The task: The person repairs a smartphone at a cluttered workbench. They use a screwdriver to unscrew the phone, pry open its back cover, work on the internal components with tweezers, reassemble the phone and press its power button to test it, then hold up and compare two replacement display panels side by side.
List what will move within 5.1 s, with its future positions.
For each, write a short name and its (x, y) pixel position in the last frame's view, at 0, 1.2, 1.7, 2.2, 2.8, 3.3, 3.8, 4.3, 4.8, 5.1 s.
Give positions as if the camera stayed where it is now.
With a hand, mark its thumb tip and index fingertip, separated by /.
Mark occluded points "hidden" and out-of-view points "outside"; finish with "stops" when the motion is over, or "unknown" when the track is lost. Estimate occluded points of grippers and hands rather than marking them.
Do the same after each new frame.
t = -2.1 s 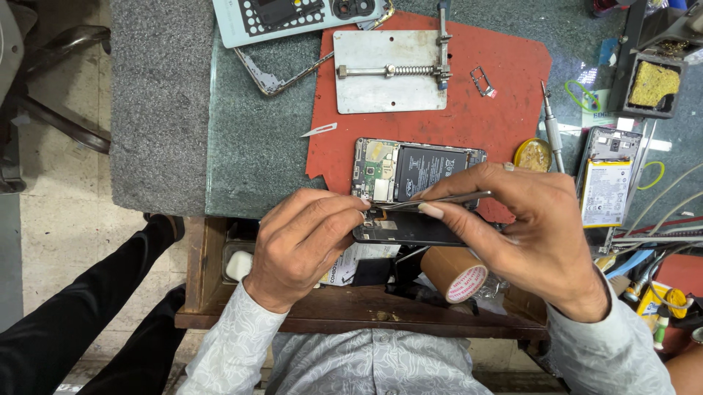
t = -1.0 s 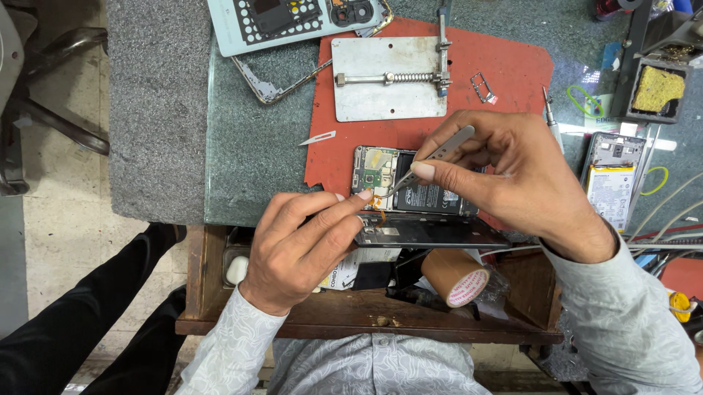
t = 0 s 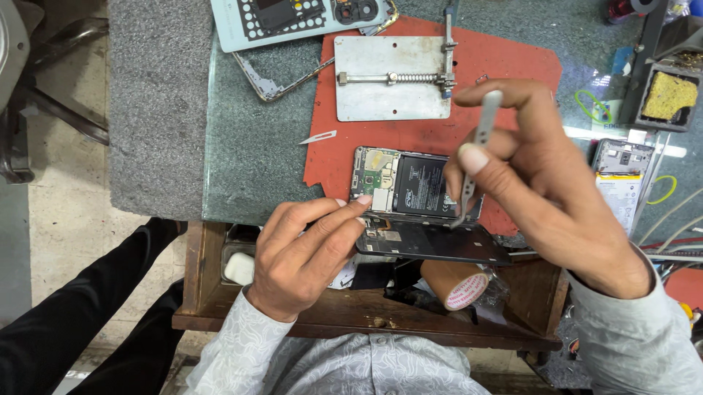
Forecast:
black smartphone: (415, 184) (375, 174) (373, 172) (374, 171) (372, 162) (373, 159) stops
dark gray phone back cover: (431, 241) (409, 241) (411, 236) (421, 226) (407, 215) stops
metal tweezers: (477, 154) (407, 179) (401, 178) (392, 170) (393, 170) stops
left hand: (354, 233)/(356, 219) (355, 230)/(355, 218) (359, 234)/(356, 212) (370, 239)/(357, 203) (367, 233)/(357, 182) (352, 225)/(357, 177) (354, 229)/(354, 178) (356, 234)/(350, 173) (357, 220)/(348, 173) (342, 211)/(345, 181)
right hand: (474, 156)/(466, 108) (390, 205)/(395, 192) (387, 204)/(397, 189) (390, 199)/(390, 181) (386, 195)/(381, 173) (386, 195)/(392, 180) (386, 195)/(397, 182) (387, 197)/(392, 182) (387, 194)/(391, 179) (387, 194)/(388, 177)

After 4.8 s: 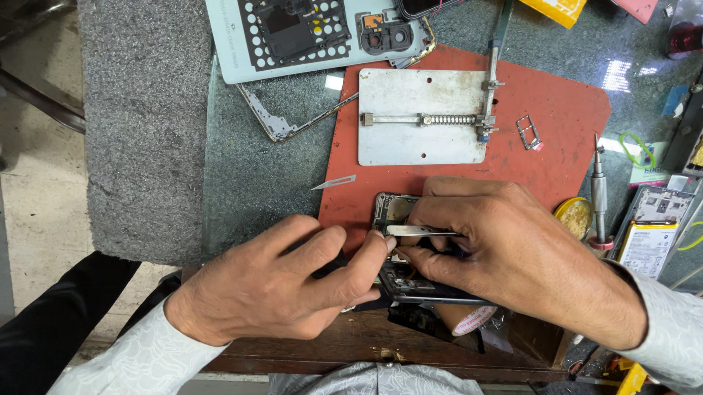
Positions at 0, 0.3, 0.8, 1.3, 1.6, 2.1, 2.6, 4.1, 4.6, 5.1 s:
left hand: (379, 289)/(371, 238) (363, 279)/(367, 245) (353, 280)/(362, 250) (350, 274)/(368, 244) (356, 274)/(355, 249) (365, 263)/(378, 238) (358, 268)/(374, 233) (355, 272)/(375, 233) (363, 274)/(381, 236) (362, 282)/(363, 249)

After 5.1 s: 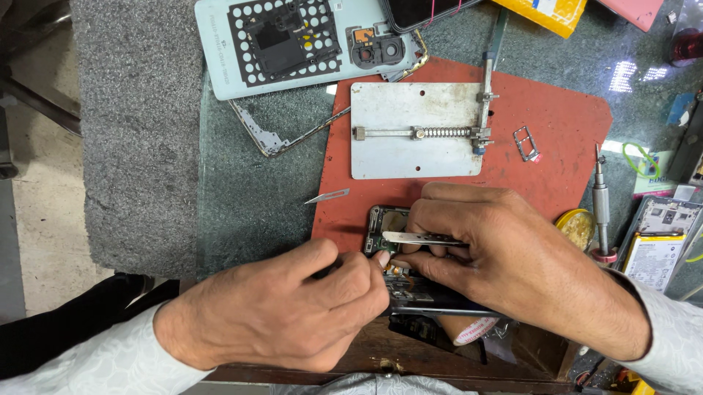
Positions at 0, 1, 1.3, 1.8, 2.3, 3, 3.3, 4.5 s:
black smartphone: (390, 228) (398, 237) (429, 244) (423, 260) (452, 307) (462, 316) (452, 307) (496, 321)
dark gray phone back cover: (437, 300) (437, 292) (441, 287) (440, 286) (449, 290) (456, 296) (447, 289) hidden
metal tweezers: (423, 239) (439, 235) (502, 234) (489, 216) (624, 209) (631, 191) stops
left hand: (353, 299)/(354, 265) (353, 286)/(359, 257) (356, 283)/(366, 268) (379, 330)/(374, 252) (388, 322)/(396, 243) (395, 326)/(405, 264) (394, 322)/(403, 257) (430, 302)/(466, 301)
right hand: (412, 263)/(419, 241) (421, 263)/(427, 244) (467, 277)/(455, 244) (446, 264)/(443, 234) (634, 240)/(636, 194) (488, 328)/(500, 286) (485, 320)/(492, 283) (534, 302)/(529, 288)

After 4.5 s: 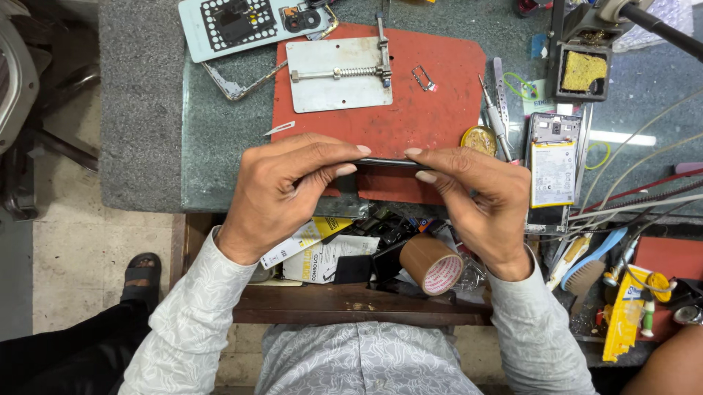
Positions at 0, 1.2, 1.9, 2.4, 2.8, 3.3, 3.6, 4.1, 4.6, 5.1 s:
black smartphone: (387, 163) (411, 194) (380, 176) (373, 178) (360, 166) (353, 166) stops
SIM card tray: (423, 78) (423, 78) (423, 78) (423, 78) (423, 77) (426, 81) (425, 164) (416, 196) (413, 210) (413, 213)
left hand: (343, 165)/(362, 149) (393, 204)/(389, 182) (343, 174)/(342, 162) (342, 175)/(335, 158) (340, 162)/(328, 133) (299, 160)/(305, 141) (394, 213)/(388, 182) (382, 215)/(387, 202) (380, 217)/(391, 209) (384, 219)/(393, 209)
right hand: (430, 168)/(415, 148) (442, 189)/(436, 162) (424, 193)/(432, 160) (431, 189)/(431, 167) (423, 91)/(450, 83) (426, 94)/(441, 85) (423, 189)/(435, 170) (425, 216)/(418, 188) (438, 229)/(439, 209) (435, 223)/(443, 199)

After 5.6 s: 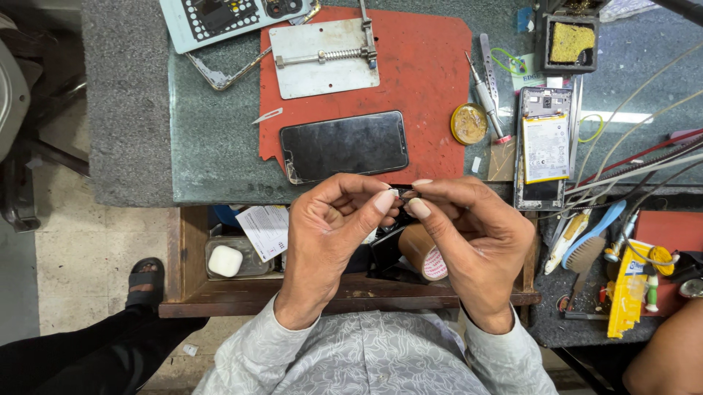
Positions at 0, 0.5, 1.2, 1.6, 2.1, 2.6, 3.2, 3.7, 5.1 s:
black smartphone: (344, 147) (344, 147) (354, 144) (370, 157) (388, 167) (387, 165) (386, 171) (355, 157) (327, 119)
SIM card tray: (404, 193) (402, 192) (420, 180) (444, 173) (406, 163) hidden hidden hidden hidden
thin gray cable: hidden hidden hidden hidden hidden hidden hidden (499, 213) (479, 220)
left hand: (383, 200)/(386, 189) (378, 200)/(383, 194) (360, 173)/(338, 108) (361, 173)/(357, 152) (361, 179)/(374, 155) (352, 175)/(371, 152) (361, 184)/(359, 168) (297, 128)/(369, 111) (275, 67)/(344, 30)
right hand: (423, 206)/(426, 183) (412, 207)/(420, 178) (419, 190)/(451, 157) (452, 178)/(458, 163) (425, 168)/(417, 146) (426, 171)/(414, 146) (416, 183)/(415, 138) (391, 224)/(386, 219) (415, 212)/(422, 204)

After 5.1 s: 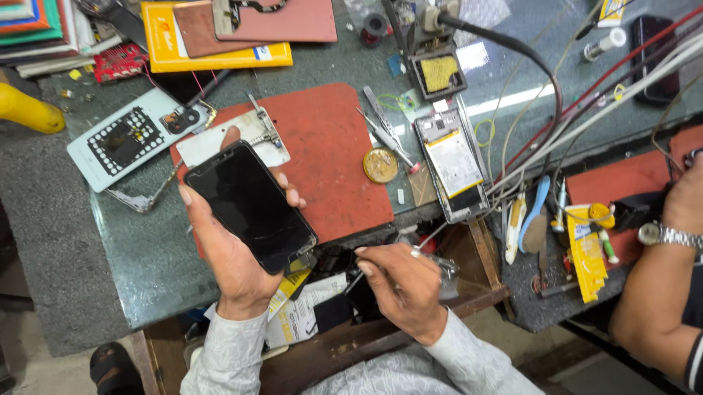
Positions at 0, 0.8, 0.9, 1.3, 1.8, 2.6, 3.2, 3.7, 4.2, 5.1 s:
black smartphone: (249, 206) (249, 207) (249, 207) (247, 207) (257, 204) (306, 196) (235, 187) (368, 301) (319, 318) (232, 269)
round yellow flux tin: (380, 165) (359, 144) (359, 106) (347, 73) stops
white charging cable: hidden hidden hidden hidden hidden hidden (543, 157) (643, 289) (473, 262) (433, 239)
left hand: (179, 188)/(238, 130) (177, 187)/(241, 134) (177, 189)/(237, 133) (175, 187)/(242, 135) (188, 188)/(267, 163) (309, 211)/(322, 186) (220, 192)/(262, 188) (376, 313)/(423, 309) (348, 333)/(359, 295) (250, 266)/(288, 236)
right hand: (359, 259)/(363, 249) (359, 165)/(351, 102) (350, 126)/(344, 59) (357, 108)/(338, 63) (310, 252)/(312, 206) (351, 231)/(354, 209) (545, 176)/(553, 173) outside (620, 266)/(640, 237) (427, 227)/(417, 208)

